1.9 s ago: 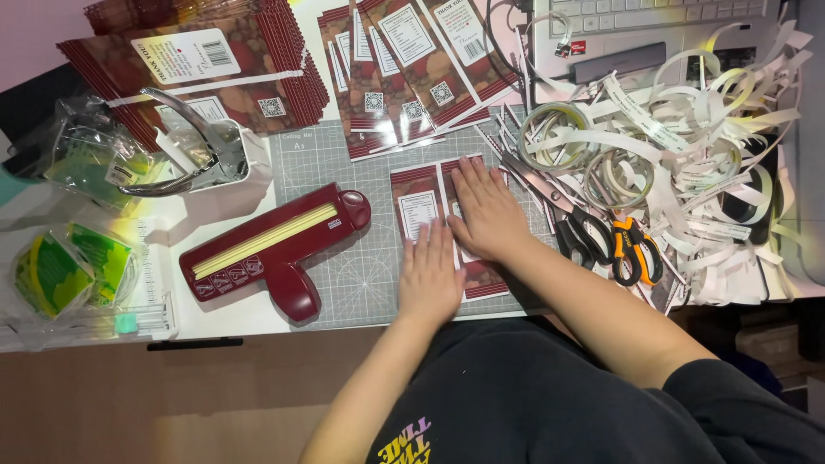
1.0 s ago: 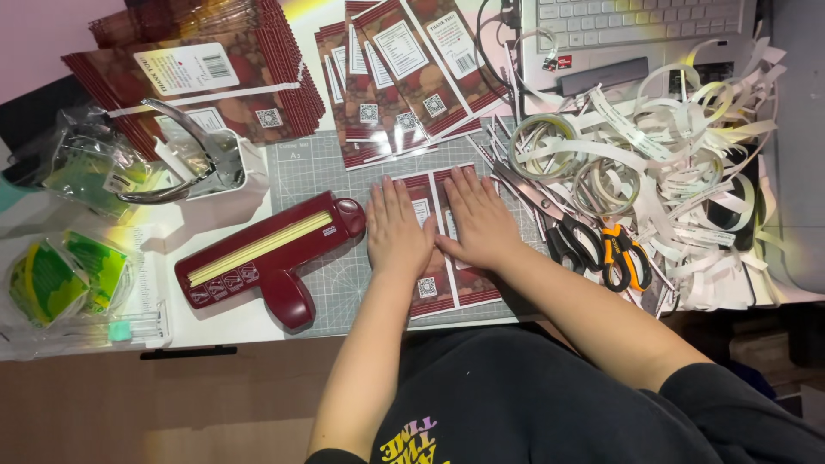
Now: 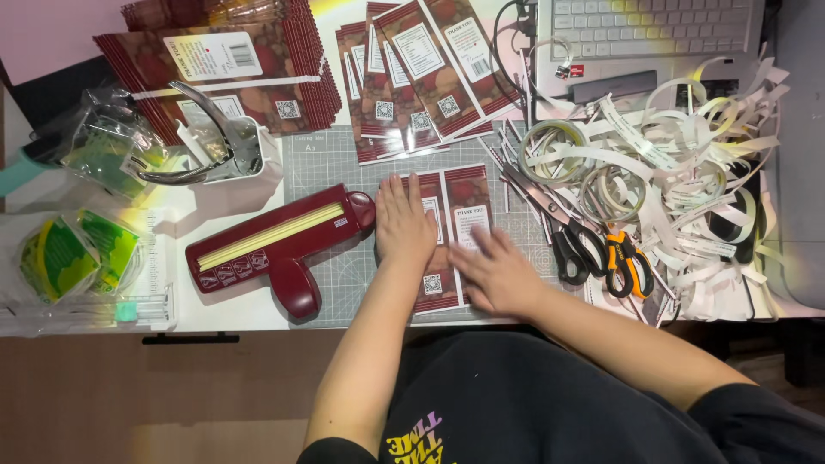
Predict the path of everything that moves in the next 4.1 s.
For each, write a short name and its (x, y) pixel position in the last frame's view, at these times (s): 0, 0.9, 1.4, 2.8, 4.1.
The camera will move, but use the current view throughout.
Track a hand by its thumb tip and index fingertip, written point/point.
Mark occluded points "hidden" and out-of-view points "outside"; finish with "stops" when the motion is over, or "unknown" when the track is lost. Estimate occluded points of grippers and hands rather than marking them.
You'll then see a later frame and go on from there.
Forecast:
maroon printed snack pouch: (451, 238) (451, 238) (443, 240) (443, 243) (488, 213)
maroon paper crimper: (280, 244) (280, 244) (280, 244) (280, 244) (339, 251)
left hand: (431, 211)/(411, 176) (420, 320)/(408, 285) (441, 228)/(415, 193) (427, 243)/(415, 209) (376, 292)/(318, 274)
right hand: (469, 287)/(446, 257) (499, 340)/(493, 288) (433, 267)/(427, 237) (455, 267)/(482, 213) (516, 206)/(528, 189)

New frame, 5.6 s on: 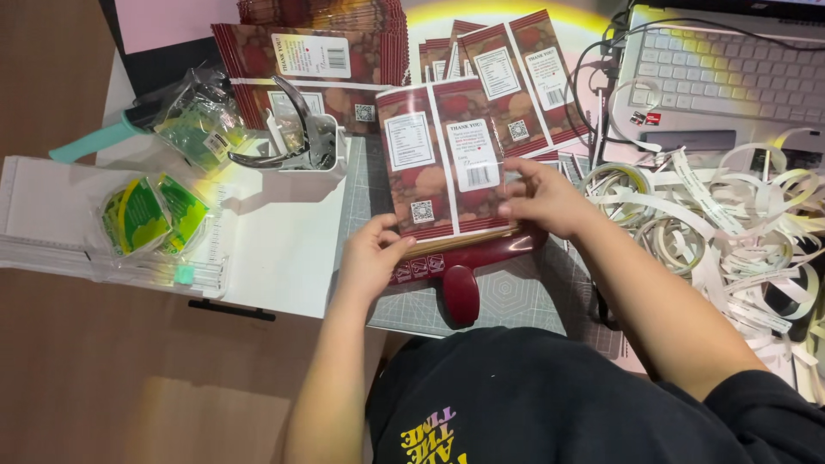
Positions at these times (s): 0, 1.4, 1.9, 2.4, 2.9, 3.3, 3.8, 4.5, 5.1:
maroon printed snack pouch: (443, 161) (456, 182) (452, 176) (442, 173) (436, 170) (445, 176) (447, 181) (454, 188) (454, 190)
left hand: (417, 243)/(405, 222) (434, 211)/(432, 194) (433, 207)/(433, 194) (436, 296)/(397, 207) (413, 288)/(399, 228) (420, 288)/(401, 229) stops
right hand: (504, 213)/(497, 167) (541, 208)/(538, 206) (535, 214)/(527, 219) (538, 253)/(535, 214) (547, 273)/(531, 216) (554, 255)/(537, 232) (547, 222)/(538, 239) (548, 236)/(539, 255) (543, 233)/(535, 249)

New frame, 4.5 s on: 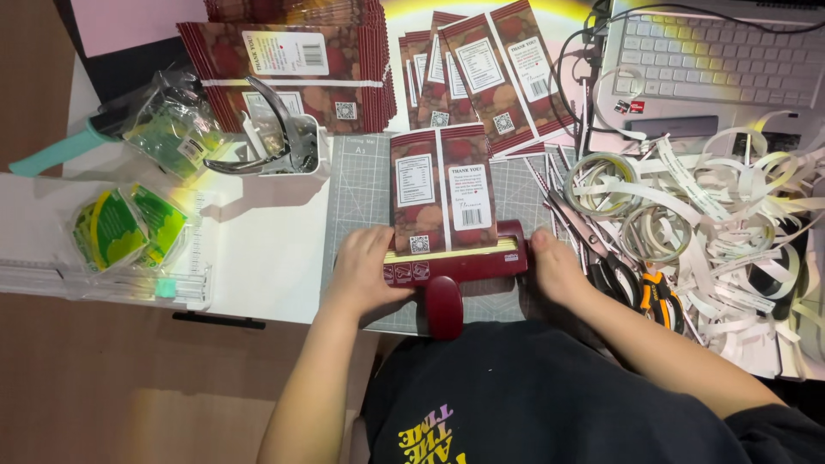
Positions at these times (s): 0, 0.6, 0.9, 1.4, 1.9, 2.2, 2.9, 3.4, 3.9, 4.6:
maroon printed snack pouch: (443, 188) (444, 189) (441, 188) (441, 186) (458, 292) (440, 249) (469, 153) (460, 144) (466, 153) (455, 165)
left hand: (410, 291)/(396, 232) (413, 291)/(397, 234) (417, 289)/(394, 234) (426, 253)/(401, 230) (459, 253)/(464, 247) (425, 194)/(425, 195) (433, 242)/(425, 227) (416, 248)/(415, 247) (418, 247)/(420, 242) (413, 255)/(406, 243)
right hand: (540, 232)/(531, 251) (534, 229)/(527, 245) (536, 232)/(525, 240) (533, 263)/(520, 236) (496, 249)/(489, 211) (515, 238)/(510, 240) (526, 227)/(530, 164) (527, 229)/(528, 165) (524, 238)/(521, 170) (498, 225)/(498, 185)

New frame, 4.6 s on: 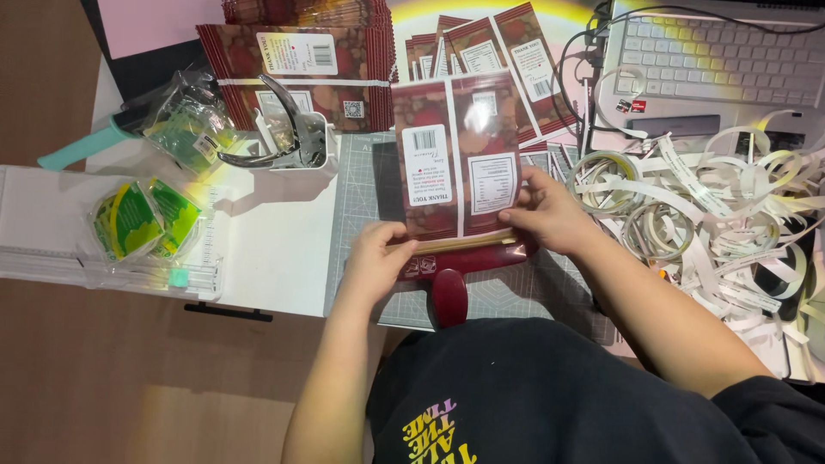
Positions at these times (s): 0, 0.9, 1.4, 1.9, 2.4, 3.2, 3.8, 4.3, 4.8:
maroon printed snack pouch: (458, 157) (455, 168) (453, 173) (452, 173) (450, 170) (456, 199) (453, 185) (455, 184) (446, 179)
left hand: (417, 245)/(410, 233) (408, 243)/(402, 244) (408, 247)/(401, 236) (411, 248)/(399, 240) (422, 255)/(404, 234) (433, 218)/(431, 193) (432, 213)/(427, 192) (431, 217)/(426, 194) (428, 291)/(398, 221)
right hand: (500, 216)/(500, 178) (492, 229)/(492, 190) (492, 227)/(492, 191) (497, 226)/(499, 191) (494, 239)/(496, 196) (503, 235)/(509, 227) (502, 238)/(507, 215) (529, 217)/(527, 230) (531, 228)/(528, 243)

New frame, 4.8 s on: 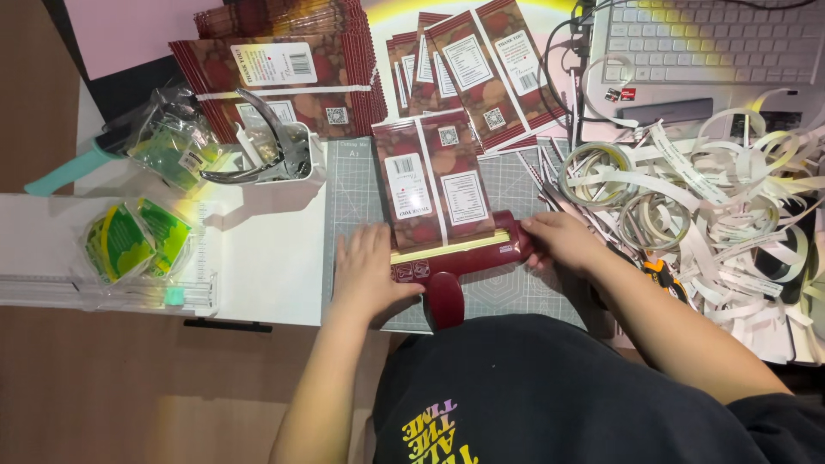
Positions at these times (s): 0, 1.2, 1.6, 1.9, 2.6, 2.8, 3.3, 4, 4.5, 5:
maroon printed snack pouch: (432, 180) (432, 190) (433, 185) (435, 193) (435, 188) (435, 187) (439, 195) (441, 188) (453, 185) (438, 212)
maroon paper crimper: (442, 255) (438, 259) (438, 259) (434, 265) (434, 269) (431, 271) (443, 287) (494, 336) stops
large black-handled scissors: (583, 219) (583, 219) (583, 219) (583, 219) (583, 219) (583, 219) (583, 219) (583, 219) (598, 237) (598, 230)
left hand: (420, 294)/(386, 225) (418, 289)/(385, 231) (422, 288)/(389, 232) (417, 292)/(389, 232) (419, 290)/(388, 230) (418, 291)/(390, 231) (419, 295)/(391, 231) (429, 215)/(381, 185) (458, 242)/(454, 225) (466, 252)/(477, 231)
right hand: (522, 224)/(520, 239) (525, 261)/(519, 222) (530, 219)/(523, 235) (534, 237)/(520, 233) (533, 224)/(530, 235) (534, 227)/(527, 237) (537, 250)/(527, 238) (628, 302)/(635, 283) (610, 292)/(636, 277) (620, 288)/(636, 270)

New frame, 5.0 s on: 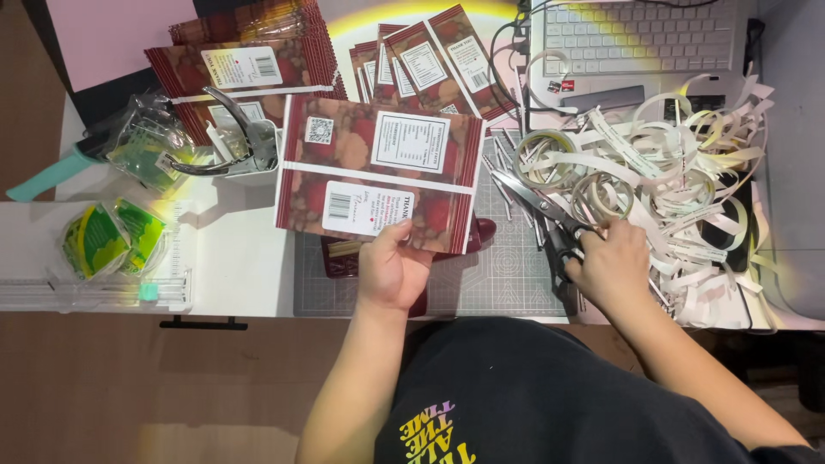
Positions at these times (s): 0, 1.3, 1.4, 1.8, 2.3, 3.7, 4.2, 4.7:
maroon printed snack pouch: (380, 177) (378, 157) (381, 159) (383, 158) (384, 151) (415, 175) (411, 170) (420, 162)
large black-handled scissors: (557, 217) (507, 257) (507, 258) (508, 260) (507, 255) (540, 235) (539, 231) (533, 230)
left hand: (408, 212)/(417, 193) (442, 190)/(431, 162) (441, 190)/(425, 159) (441, 191)/(424, 159) (458, 190)/(443, 157) (478, 205)/(478, 177) (476, 206)/(476, 189) (486, 184)/(491, 178)
right hand: (576, 264)/(589, 246) (537, 326)/(481, 295) (537, 329)/(481, 293) (537, 332)/(493, 291) (504, 318)/(496, 300) (556, 290)/(517, 272) (541, 284)/(510, 272) (525, 288)/(508, 266)

